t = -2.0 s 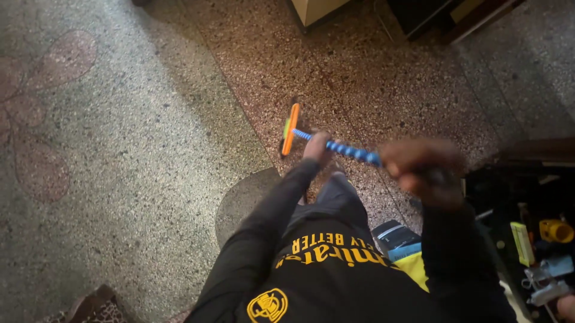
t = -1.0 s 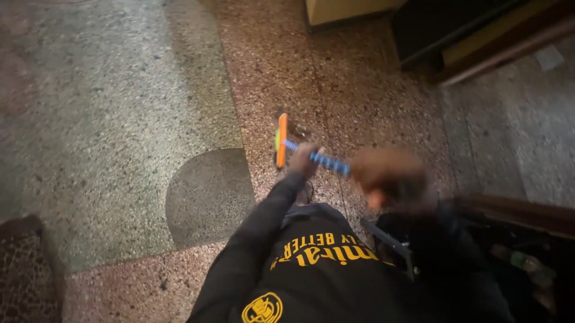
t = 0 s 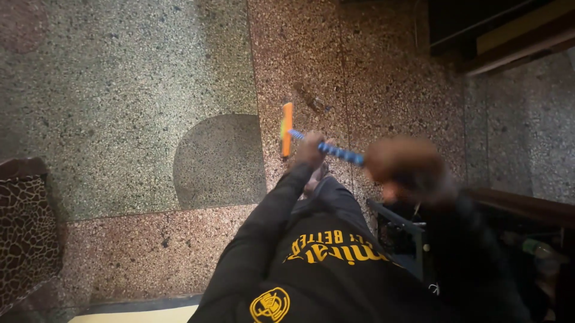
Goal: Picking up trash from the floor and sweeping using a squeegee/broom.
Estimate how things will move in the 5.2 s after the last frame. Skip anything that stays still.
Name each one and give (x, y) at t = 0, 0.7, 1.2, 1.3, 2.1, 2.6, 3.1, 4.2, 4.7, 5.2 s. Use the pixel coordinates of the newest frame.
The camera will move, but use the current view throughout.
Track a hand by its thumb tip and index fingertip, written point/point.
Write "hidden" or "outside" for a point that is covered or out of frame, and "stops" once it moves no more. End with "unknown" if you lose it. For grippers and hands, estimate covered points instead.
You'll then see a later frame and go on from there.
orange squeegee broom with blue striped handle: (327, 149) (346, 144) (351, 144) (349, 142) (291, 143) (275, 226) (248, 282) (262, 215) (277, 209) (258, 243)
left hand: (331, 141)/(321, 145) (335, 143)/(331, 145) (334, 147)/(335, 145) (332, 147)/(334, 144) (294, 162)/(296, 163) (275, 218)/(280, 215) (249, 250)/(251, 249) (266, 204)/(266, 202) (278, 204)/(283, 195) (252, 230)/(258, 229)
right hand: (374, 199)/(376, 182) (408, 152)/(410, 142) (409, 153)/(402, 155) (404, 143)/(396, 144) (282, 145)/(284, 141) (253, 268)/(260, 270) outside (225, 265)/(227, 270) (235, 268)/(239, 272) (216, 316)/(225, 316)

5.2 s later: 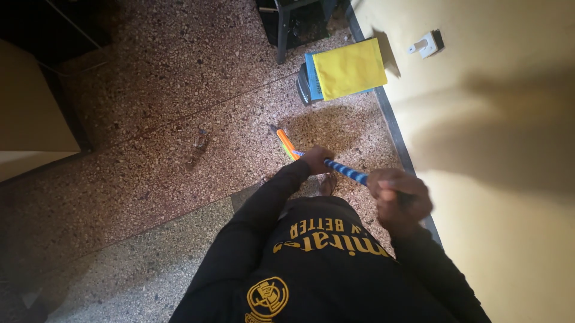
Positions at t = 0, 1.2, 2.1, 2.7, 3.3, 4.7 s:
orange squeegee broom with blue striped handle: (332, 164) (290, 171) (344, 164) (388, 185) (467, 212) (404, 147)
left hand: (330, 169)/(328, 164) (302, 164)/(299, 157) (345, 166)/(341, 166) (386, 184)/(384, 180) (466, 219)/(465, 210) (383, 213)/(377, 203)
right hand: (385, 194)/(384, 186) (300, 194)/(297, 185) (426, 179)/(436, 165) (503, 232)/(523, 222) outside (434, 222)/(428, 215)

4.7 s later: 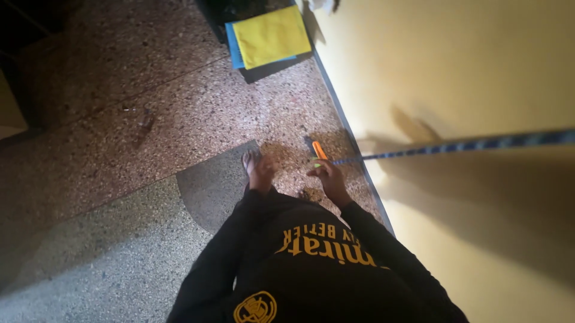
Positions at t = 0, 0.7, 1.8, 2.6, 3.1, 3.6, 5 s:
stack of yellow and blue folders on a dark case: (269, 39) (269, 39) (269, 39) (271, 42) (275, 65) (276, 104) (269, 121)
left hand: (276, 166)/(273, 157) (245, 114)/(244, 111) (257, 54)/(242, 42) (253, 54)/(226, 48) (251, 79)/(227, 79) (252, 111)/(230, 112) (316, 150)/(318, 127)
right hand: (316, 169)/(313, 163) (272, 116)/(271, 111) (263, 52)/(267, 36) (293, 40)/(310, 32) (295, 54)/(306, 55) (298, 89)/(307, 91) (362, 160)/(384, 152)

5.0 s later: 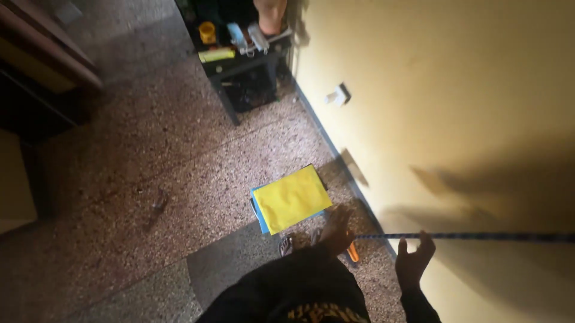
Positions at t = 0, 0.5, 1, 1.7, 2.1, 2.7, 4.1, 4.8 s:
orange squeegee broom with blue striped handle: (404, 236) (469, 238) (436, 239) (341, 315) outside (207, 282) (224, 127) (277, 80)
left hand: (351, 231)/(351, 209) (412, 222)/(416, 199) (433, 259)/(425, 227) (343, 295)/(337, 293) (262, 308)/(256, 308) (227, 256)/(218, 258) (252, 145)/(252, 133) (285, 84)/(286, 82)
right hand: (401, 241)/(422, 232) (482, 228)/(531, 239) (440, 238)/(436, 237) outside outside outside (171, 112)/(169, 107) (243, 62)/(243, 64)

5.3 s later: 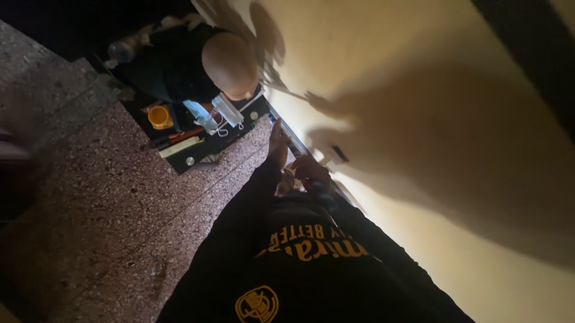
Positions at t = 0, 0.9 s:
orange squeegee broom with blue striped handle: (296, 149) (312, 130)
left hand: (289, 137)/(281, 118) (308, 114)/(300, 104)
right hand: (301, 174)/(299, 175) (330, 155)/(327, 152)

